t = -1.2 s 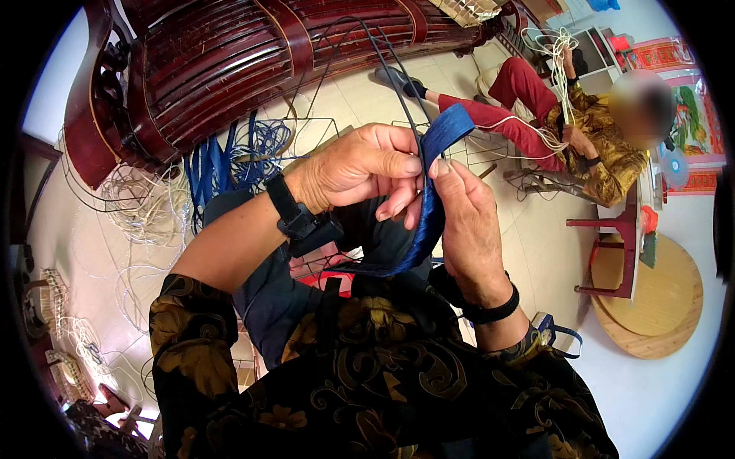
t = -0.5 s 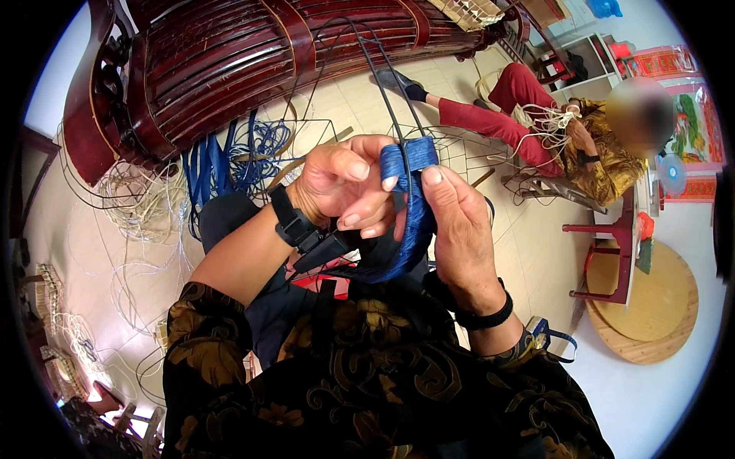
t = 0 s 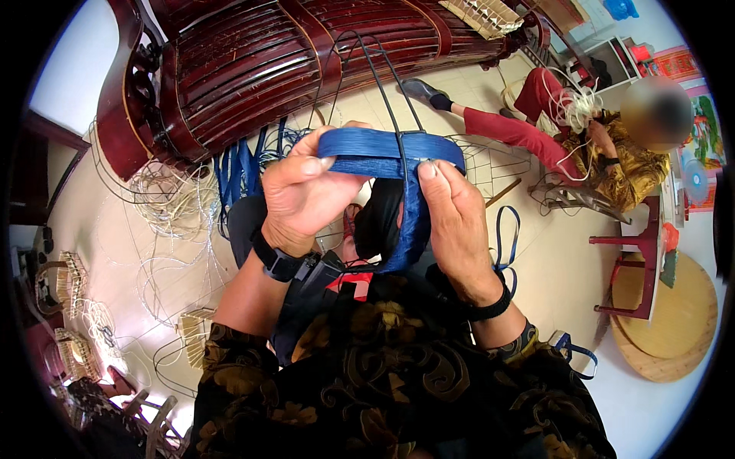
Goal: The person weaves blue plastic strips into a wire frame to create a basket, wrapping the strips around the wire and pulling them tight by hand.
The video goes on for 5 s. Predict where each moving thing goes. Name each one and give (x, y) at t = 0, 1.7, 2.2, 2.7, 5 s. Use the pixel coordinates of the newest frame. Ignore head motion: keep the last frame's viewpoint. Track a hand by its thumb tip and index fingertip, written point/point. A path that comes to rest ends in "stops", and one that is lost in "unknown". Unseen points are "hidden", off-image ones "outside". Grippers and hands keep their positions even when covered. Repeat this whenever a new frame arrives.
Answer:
black wire basket frame with blue-wrapped handle: (413, 184) (411, 262) stops
long blue plastic strip: (367, 146) (267, 211) (234, 169) (239, 227) (246, 197)
left hand: (311, 164)/(345, 132) (75, 98)/(136, 19) unknown

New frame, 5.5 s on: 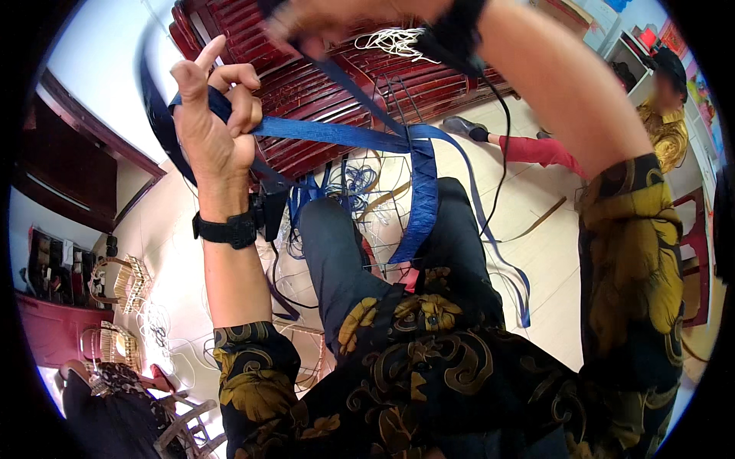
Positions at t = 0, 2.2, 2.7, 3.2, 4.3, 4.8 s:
black wire basket frame with blue-wrapped handle: (420, 184) (420, 184) (420, 184) (420, 184) (429, 149) (427, 152)
long blue plastic strip: (322, 132) (337, 131) (313, 135) (327, 132) (384, 142) (380, 143)
left hand: (182, 64)/(234, 39) (202, 59)/(238, 36) (185, 73)/(223, 49) (221, 46)/(250, 54) (392, 134)/(416, 149) (385, 135)/(399, 148)
right hand: (268, 73)/(289, 61) (279, 52)/(307, 46) (364, 126)/(386, 118) unknown

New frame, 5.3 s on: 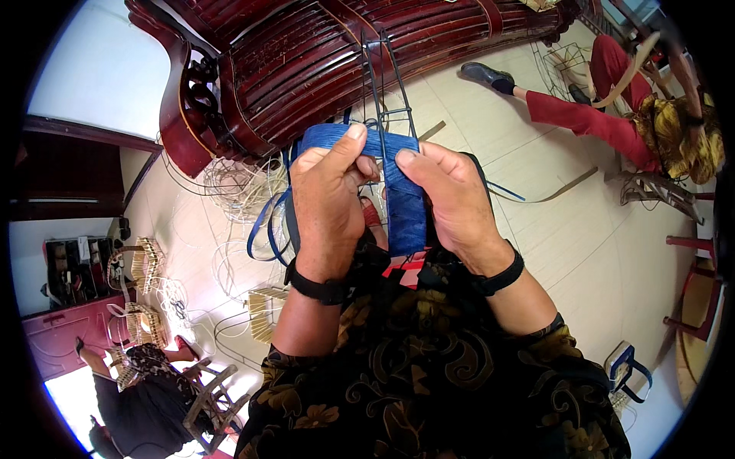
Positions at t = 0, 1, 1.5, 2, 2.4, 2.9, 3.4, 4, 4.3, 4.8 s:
black wire basket frame with blue-wrapped handle: (402, 170) (391, 170) (390, 169) (394, 176) (412, 180) (397, 191) (377, 174) (378, 167) (380, 174) (372, 189)
long blue plastic strip: (335, 138) (329, 147) (322, 144) (317, 126) (341, 98) (384, 72) (376, 105) (355, 127) (365, 77) (370, 139)
left hand: (349, 125)/(367, 155) (343, 134)/(363, 160) (343, 134)/(361, 153) (350, 132)/(336, 173) (377, 124)/(369, 149) (352, 109)/(351, 93) (357, 128)/(398, 140) (366, 134)/(398, 140) (370, 132)/(398, 139) (379, 135)/(404, 138)
right hand: (403, 153)/(387, 168) (382, 176)/(369, 174) (396, 161)/(406, 194) (393, 158)/(414, 192) (376, 163)/(399, 134) (411, 114)/(419, 145) (409, 111)/(405, 133) (398, 134)/(390, 123) (393, 80)/(389, 62) (410, 115)/(403, 98)

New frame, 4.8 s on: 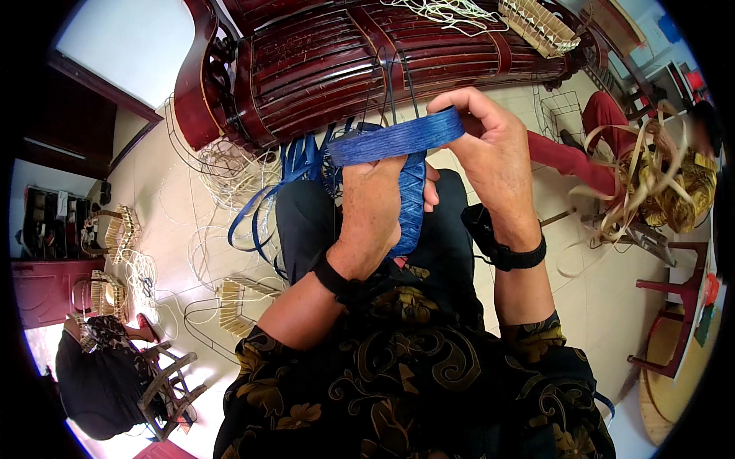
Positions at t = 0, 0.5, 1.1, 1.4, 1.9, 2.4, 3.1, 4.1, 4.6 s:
long blue plastic strip: (400, 138) (389, 141) (372, 144) (368, 130) (383, 127) (392, 123) (397, 131) (391, 131) (427, 144)
left hand: (407, 137)/(425, 144) (404, 141)/(420, 149) (405, 143)/(423, 147) (403, 141)/(419, 154) (402, 139)/(414, 154) (394, 136)/(404, 147) (399, 140)/(417, 152) (399, 143)/(409, 154) (396, 144)/(410, 152)
right hand: (437, 125)/(434, 110) (421, 134)/(419, 119) (423, 145)/(419, 128) (440, 148)/(424, 129) (421, 136)/(413, 144) (425, 147)/(407, 148) (440, 141)/(419, 138) (425, 144)/(415, 144) (471, 133)/(456, 128)

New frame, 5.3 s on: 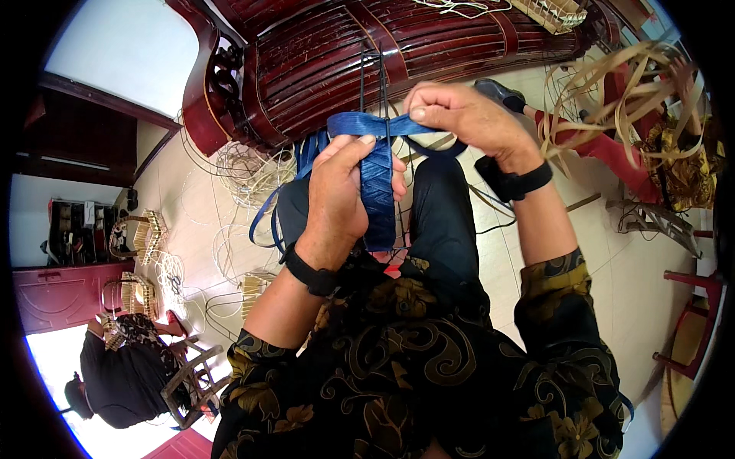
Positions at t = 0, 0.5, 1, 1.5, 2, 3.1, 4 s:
long blue plastic strip: (396, 125) (442, 135) (398, 130) (480, 147) (407, 131) (438, 129) (355, 106)
left hand: (365, 136)/(382, 147) (373, 134)/(386, 138) (363, 134)/(375, 133) (372, 136)/(373, 115) (367, 135)/(363, 112) (360, 136)/(368, 131) (374, 131)/(369, 122)
right hand: (412, 116)/(414, 123) (528, 157)/(523, 151) (423, 135)/(426, 143) (607, 218)/(612, 216) (429, 129)/(428, 129) (495, 145)/(494, 145) (430, 131)/(421, 125)

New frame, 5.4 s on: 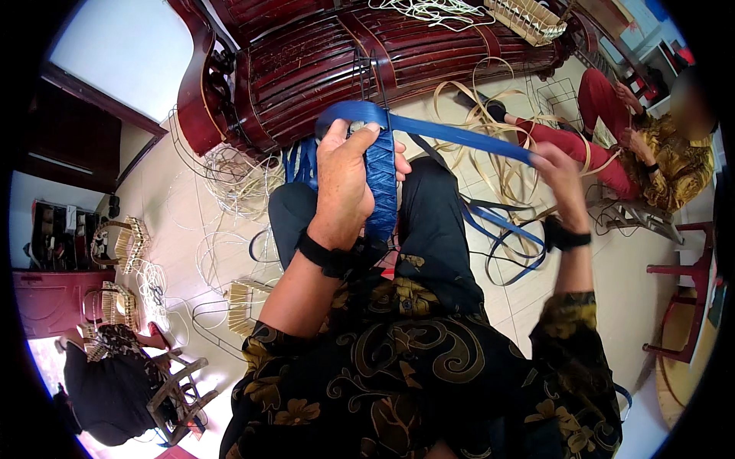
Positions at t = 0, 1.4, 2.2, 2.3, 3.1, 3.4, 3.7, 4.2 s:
black wire basket frame with blue-wrapped handle: (380, 158) (392, 158) (385, 159) (385, 160) (387, 152) (387, 147) (393, 141) (384, 134)
long blue plastic strip: (459, 137) (503, 189) (474, 149) (484, 158) (409, 122) (414, 126) (419, 126) (400, 121)
left hand: (373, 125)/(379, 118) (387, 124)/(388, 113) (377, 125)/(388, 118) (378, 125)/(389, 117) (383, 125)/(391, 110) (389, 129)/(389, 113) (379, 137)/(401, 132) (385, 135)/(393, 130)
right hand: (542, 164)/(539, 161) (646, 286)/(646, 292) (575, 194)/(577, 206) (588, 205)/(590, 217) (412, 106)/(403, 121) (418, 118)/(428, 128) (422, 117)/(435, 130) (399, 117)/(401, 132)

